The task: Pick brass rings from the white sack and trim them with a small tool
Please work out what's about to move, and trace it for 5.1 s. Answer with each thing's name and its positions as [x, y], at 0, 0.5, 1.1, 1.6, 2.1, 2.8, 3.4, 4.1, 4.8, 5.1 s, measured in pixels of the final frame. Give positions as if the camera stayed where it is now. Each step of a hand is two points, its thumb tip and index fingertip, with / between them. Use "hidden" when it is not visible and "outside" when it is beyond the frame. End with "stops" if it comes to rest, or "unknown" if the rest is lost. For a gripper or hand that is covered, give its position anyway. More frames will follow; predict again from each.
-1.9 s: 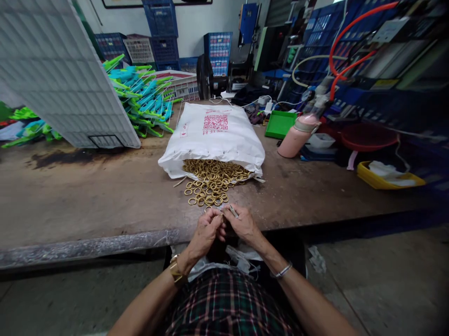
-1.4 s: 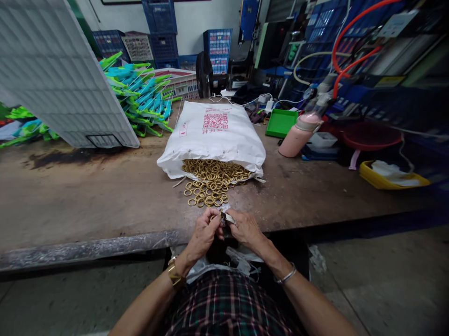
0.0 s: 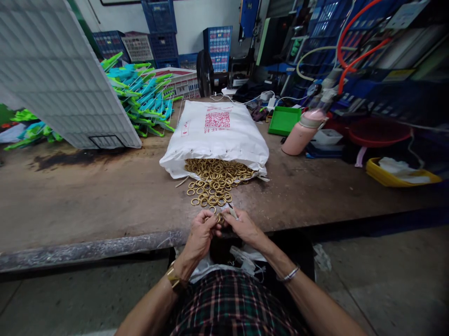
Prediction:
small trimming knife: [232, 212] [229, 215] [232, 210] [235, 209] [225, 219] [222, 212] [215, 210] [224, 212] stops
bunch of brass rings: [219, 220] [218, 222] [221, 222] [221, 219] [218, 221] [214, 226] [195, 226] [207, 230] hidden hidden
left hand: [220, 215]/[214, 218] [220, 215]/[218, 219] [221, 216]/[222, 221] [220, 217]/[220, 222] [218, 218]/[218, 223] [212, 223]/[211, 230] [194, 214]/[198, 219] [213, 215]/[211, 222] stops
right hand: [223, 213]/[224, 221] [222, 216]/[226, 223] [222, 210]/[226, 217] [226, 209]/[226, 218] [228, 225]/[223, 226] [225, 216]/[222, 213] [218, 212]/[216, 209] [216, 210]/[216, 215] [213, 212]/[216, 218] [214, 212]/[216, 220]

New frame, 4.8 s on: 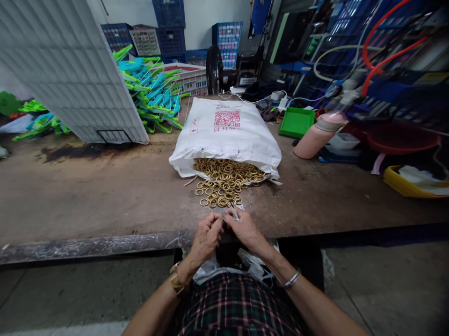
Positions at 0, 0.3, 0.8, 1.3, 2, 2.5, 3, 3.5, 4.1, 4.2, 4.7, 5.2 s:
small trimming knife: [234, 213] [234, 213] [228, 219] [225, 217] [217, 204] [213, 206] [223, 212] [223, 209] [226, 210] [226, 210] [224, 213] [222, 218]
bunch of brass rings: hidden hidden hidden hidden [210, 237] [200, 232] hidden hidden hidden hidden hidden hidden
left hand: [224, 217]/[224, 225] [224, 217]/[223, 226] [221, 217]/[220, 224] [222, 220]/[220, 228] [216, 221]/[217, 218] [207, 216]/[206, 221] [211, 211]/[211, 215] [214, 213]/[214, 221] stops
right hand: [224, 214]/[227, 220] [225, 215]/[227, 222] [227, 222]/[225, 226] [231, 222]/[225, 217] [220, 208]/[216, 201] [219, 208]/[214, 204] [216, 210]/[214, 211] [215, 208]/[219, 216] [218, 211]/[215, 214] [217, 211]/[213, 212] [215, 212]/[215, 218] [226, 220]/[221, 221]

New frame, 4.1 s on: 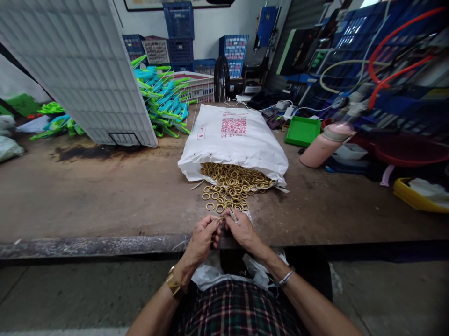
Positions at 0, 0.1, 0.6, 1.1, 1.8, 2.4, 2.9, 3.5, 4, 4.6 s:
small trimming knife: [233, 216] [233, 216] [231, 218] [228, 223] [218, 212] [209, 203] [216, 212] [225, 218] [227, 216] [223, 225]
bunch of brass rings: hidden hidden hidden hidden [208, 240] [193, 232] [199, 236] hidden hidden hidden
brass ring: [210, 206] [210, 206] [210, 206] [210, 206] [210, 206] [209, 212] [208, 218] [214, 224] stops
left hand: [220, 219]/[220, 225] [221, 219]/[221, 225] [224, 220]/[222, 228] [222, 220]/[221, 227] [213, 221]/[213, 229] [195, 218]/[196, 222] [203, 216]/[203, 215] [213, 220]/[212, 225] stops
right hand: [225, 216]/[222, 219] [225, 215]/[220, 217] [222, 216]/[223, 223] [232, 225]/[228, 226] [224, 217]/[219, 212] [210, 209]/[211, 201] [212, 215]/[211, 213] [216, 215]/[218, 223] [218, 218]/[220, 225] [223, 227]/[219, 230]

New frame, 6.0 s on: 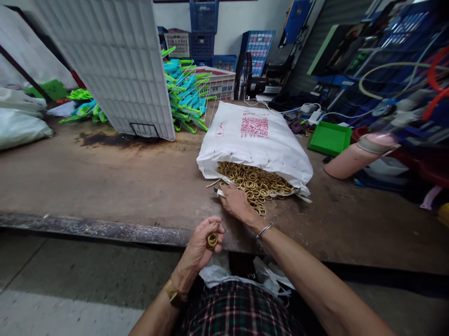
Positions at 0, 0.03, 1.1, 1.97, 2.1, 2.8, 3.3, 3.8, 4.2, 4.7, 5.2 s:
small trimming knife: [220, 192] [220, 192] [239, 223] [251, 223] [250, 224] [238, 230] [245, 221] [252, 227] [251, 225] [248, 228] [237, 229]
left hand: [218, 223]/[219, 220] [217, 222]/[219, 220] [232, 223]/[230, 229] [241, 229]/[239, 234] [242, 229]/[239, 235] [237, 228]/[235, 234] [244, 235]/[240, 242] [243, 235]/[239, 241] [242, 234]/[239, 240] [238, 227]/[235, 235] [235, 229]/[232, 239]
right hand: [220, 195]/[221, 191] [220, 195]/[221, 191] [233, 222]/[232, 223] [241, 223]/[243, 232] [241, 222]/[243, 232] [243, 237]/[235, 230] [249, 228]/[244, 225] [241, 223]/[241, 233] [242, 222]/[243, 234] [243, 226]/[244, 235] [243, 235]/[236, 231]

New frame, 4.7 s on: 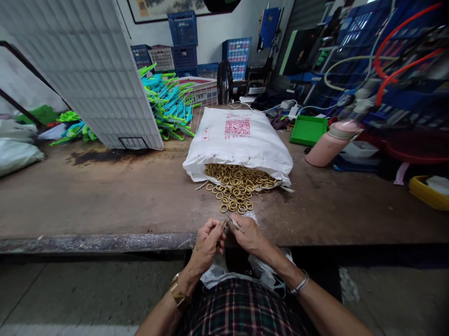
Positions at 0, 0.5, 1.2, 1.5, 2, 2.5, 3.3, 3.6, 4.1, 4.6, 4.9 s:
small trimming knife: [235, 223] [226, 226] [220, 212] [223, 212] [234, 212] [231, 217] [231, 214] [231, 215] [233, 214] [231, 225] [229, 227]
bunch of brass rings: hidden hidden [205, 240] [202, 239] [213, 239] [209, 230] [212, 242] [213, 247] [213, 247] [213, 250] [213, 252]
left hand: [223, 223]/[222, 231] [220, 225]/[219, 236] [209, 223]/[211, 218] [205, 219]/[206, 224] [218, 216]/[218, 216] [220, 222]/[221, 228] [223, 220]/[222, 225] [224, 221]/[222, 226] [223, 219]/[222, 226] [222, 221]/[219, 227] [221, 222]/[219, 231]
right hand: [230, 222]/[232, 230] [232, 231]/[226, 228] [229, 212]/[225, 211] [231, 215]/[226, 211] [222, 214]/[225, 219] [221, 215]/[229, 224] [224, 216]/[225, 225] [225, 216]/[226, 225] [226, 217]/[226, 227] [233, 228]/[229, 231] [233, 231]/[227, 233]

